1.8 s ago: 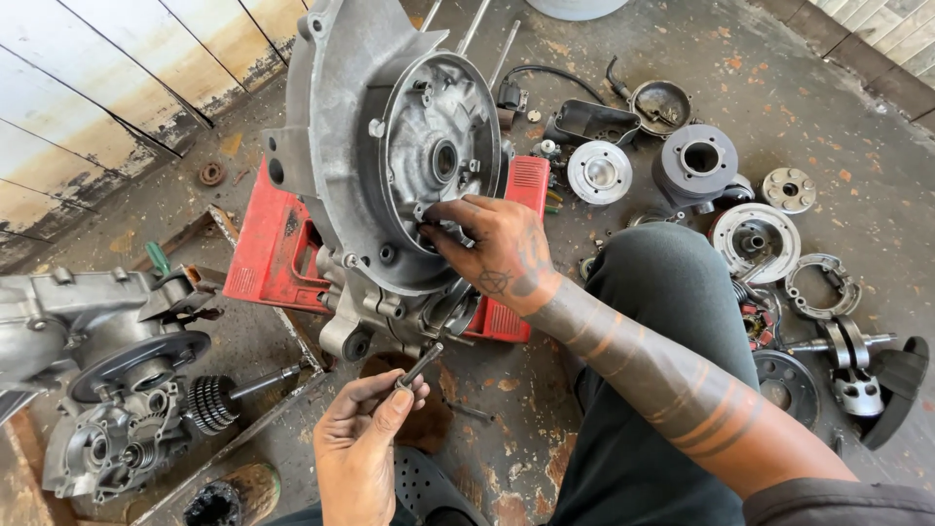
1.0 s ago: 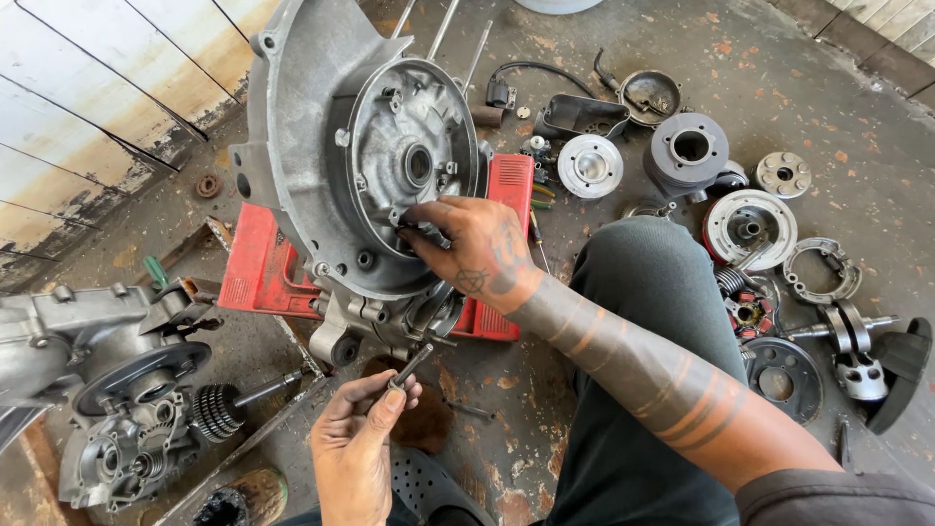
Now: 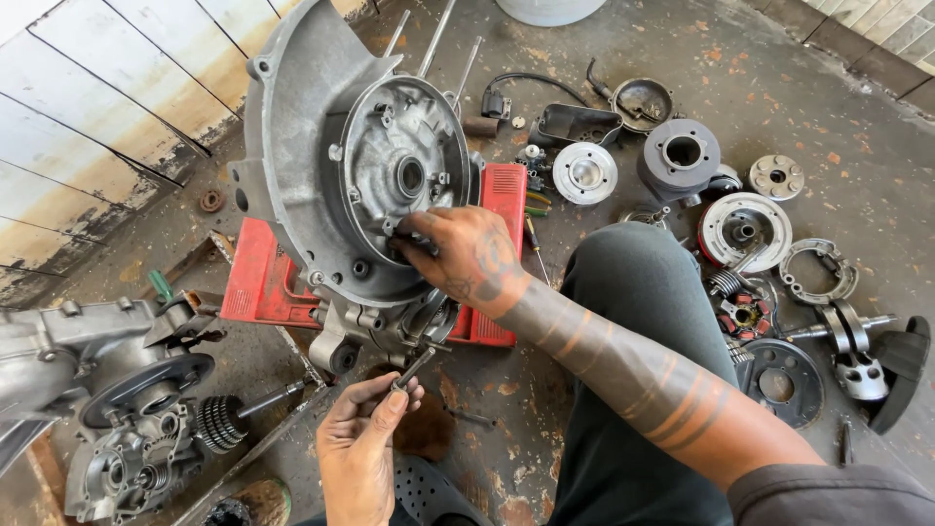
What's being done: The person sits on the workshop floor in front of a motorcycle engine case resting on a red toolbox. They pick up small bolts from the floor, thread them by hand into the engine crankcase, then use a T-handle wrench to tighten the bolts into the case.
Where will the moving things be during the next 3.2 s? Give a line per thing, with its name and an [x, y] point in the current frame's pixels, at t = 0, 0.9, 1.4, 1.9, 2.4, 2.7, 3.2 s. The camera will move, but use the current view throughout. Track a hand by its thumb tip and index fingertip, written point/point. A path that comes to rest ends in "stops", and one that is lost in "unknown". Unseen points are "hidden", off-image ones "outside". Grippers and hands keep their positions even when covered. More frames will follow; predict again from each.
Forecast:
left hand: [397, 402]/[393, 380] [405, 392]/[393, 371] [401, 400]/[384, 381] [397, 404]/[380, 386] [396, 403]/[380, 386] [393, 403]/[379, 388] [389, 401]/[373, 390]
right hand: [406, 246]/[405, 230] [469, 298]/[429, 290] [446, 360]/[401, 316] [449, 356]/[412, 332] [447, 354]/[415, 322] [442, 354]/[408, 330] [427, 343]/[421, 342]

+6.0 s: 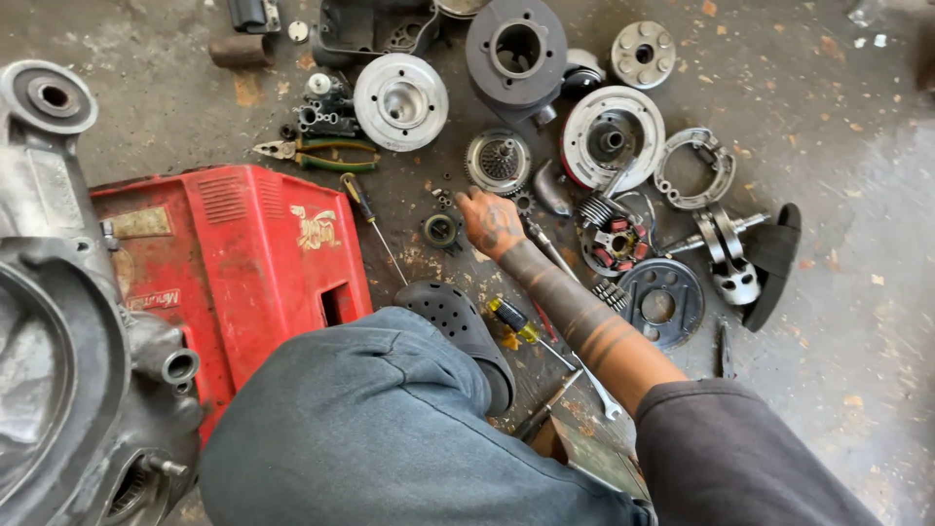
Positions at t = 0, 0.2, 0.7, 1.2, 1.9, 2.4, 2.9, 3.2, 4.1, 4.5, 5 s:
grey aluminium engine crankcase: [70, 343] [70, 343] [70, 343] [70, 343] [70, 343] [66, 252] [72, 245] [93, 229] [72, 236] [48, 225] [65, 218]
small metal nut: hidden hidden [445, 196] [494, 210] outside outside outside hidden hidden hidden hidden
right hand: [473, 215]/[468, 203] [455, 210]/[445, 200] [450, 202]/[454, 197] [507, 225]/[500, 188] outside outside outside outside outside outside outside

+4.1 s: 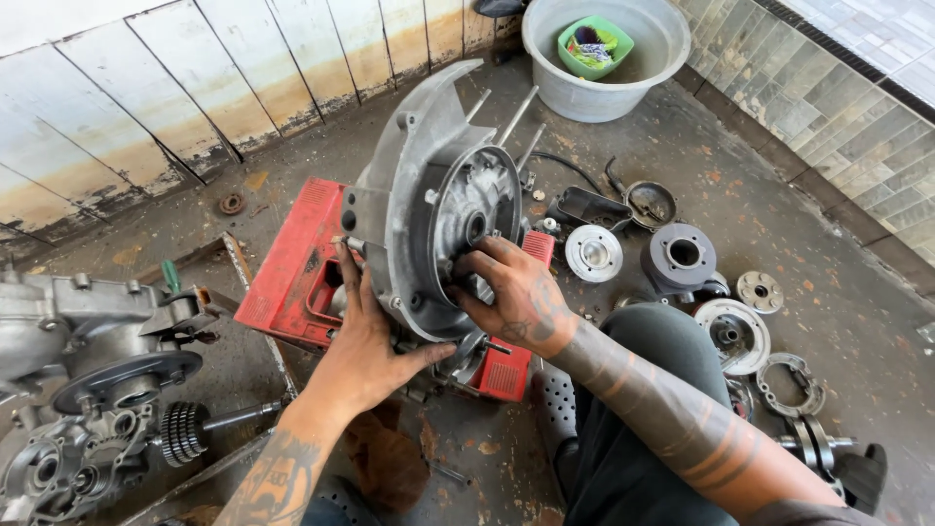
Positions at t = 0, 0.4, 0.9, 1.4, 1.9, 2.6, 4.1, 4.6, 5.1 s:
grey aluminium engine crankcase: [430, 234] [430, 225] [459, 226] [462, 222] [450, 229] [458, 268] [458, 268] [458, 268] hidden
left hand: [451, 350]/[385, 243] [445, 352]/[378, 248] [444, 362]/[371, 257] [443, 361]/[375, 261] [435, 366]/[367, 264] outside unknown
right hand: [464, 289]/[461, 269] [462, 289]/[460, 267] [463, 290]/[469, 278] [461, 286]/[468, 272] [477, 272]/[477, 263] [565, 216]/[564, 213] [622, 435]/[622, 422] [633, 354]/[634, 347] [650, 350]/[651, 342]

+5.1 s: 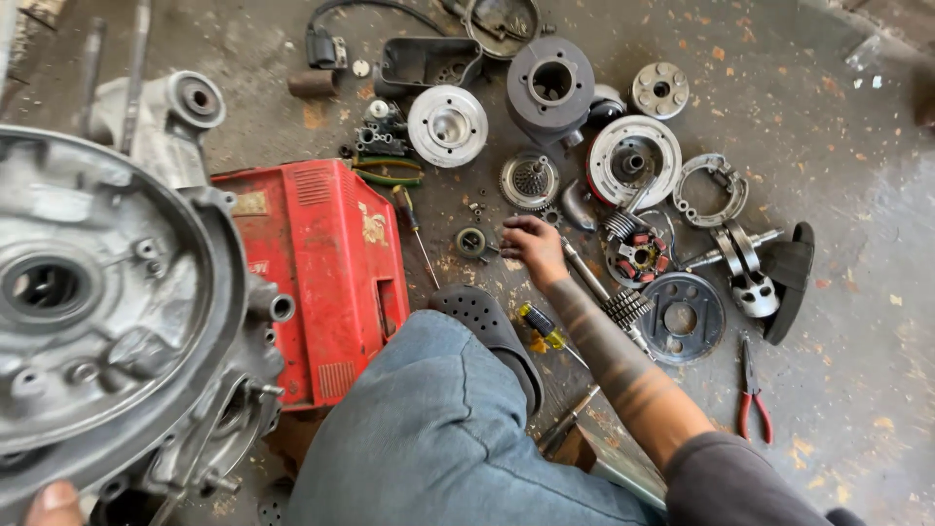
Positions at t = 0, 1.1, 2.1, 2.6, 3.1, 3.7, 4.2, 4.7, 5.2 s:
small metal nut: [504, 234] outside hidden hidden hidden hidden hidden hidden hidden
right hand: [505, 236]/[505, 224] outside outside outside outside outside outside outside outside

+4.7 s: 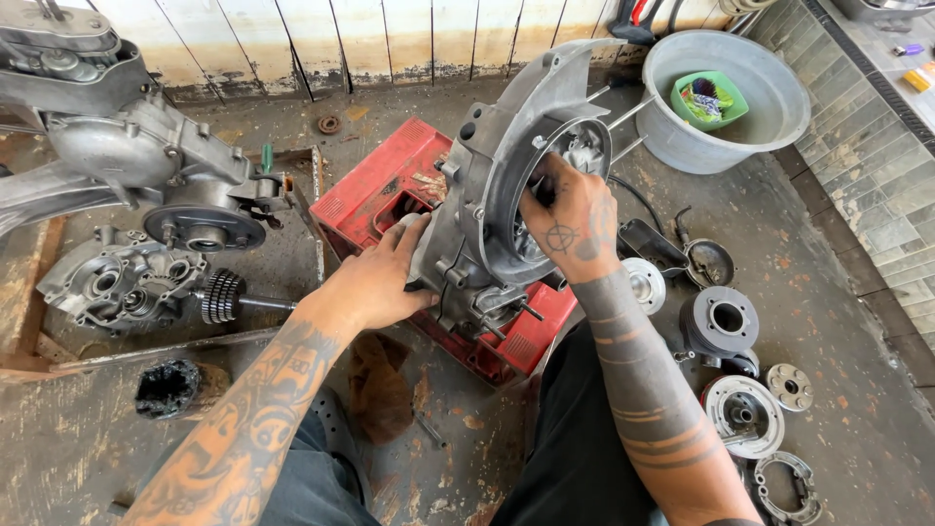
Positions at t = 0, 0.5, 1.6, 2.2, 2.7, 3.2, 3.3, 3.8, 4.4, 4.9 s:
grey aluminium engine crankcase: [508, 187] [505, 183] hidden hidden hidden [383, 265] [393, 257] [460, 227] [516, 220] [529, 223]
small metal nut: hidden hidden hidden hidden hidden [632, 369] [629, 367] [636, 310] [589, 260] [583, 257]
right hand: [528, 188]/[536, 188] [527, 185]/[533, 189] [728, 434]/[729, 425] [637, 450]/[640, 445] [609, 409]/[618, 404] [628, 383]/[629, 379] [626, 386]/[630, 382] [637, 324]/[651, 306] [584, 269]/[594, 260] [582, 261]/[588, 261]

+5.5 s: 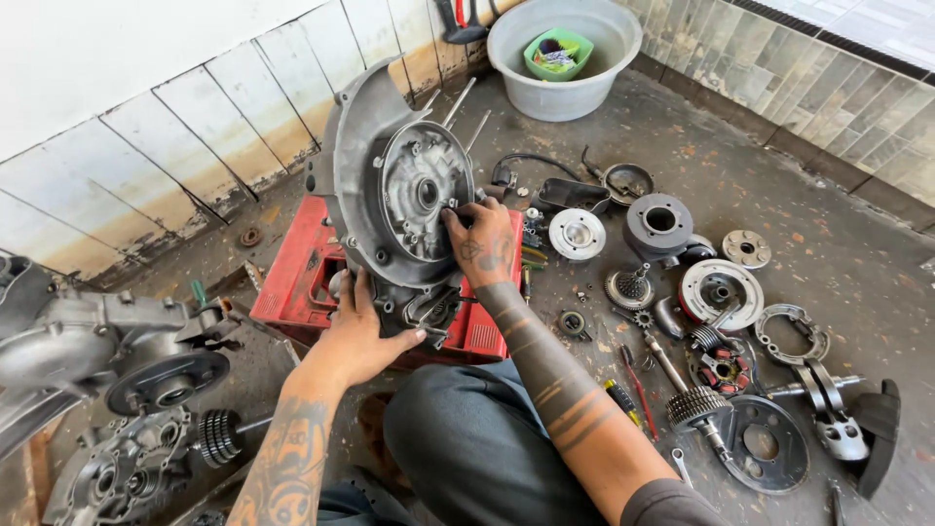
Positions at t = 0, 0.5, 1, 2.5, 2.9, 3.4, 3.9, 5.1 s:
left hand: [418, 333]/[360, 269] [404, 318]/[357, 264] [390, 315]/[348, 262] [382, 318]/[343, 267] [373, 324]/[333, 273] [364, 326]/[339, 290] [428, 331]/[372, 274] [343, 323]/[361, 319]
right hand: [444, 213]/[456, 218] [444, 209]/[460, 220] [448, 213]/[456, 216] [449, 217]/[458, 222] [448, 220]/[459, 220] [450, 220]/[459, 223] [448, 232]/[460, 229] [360, 116]/[358, 75]

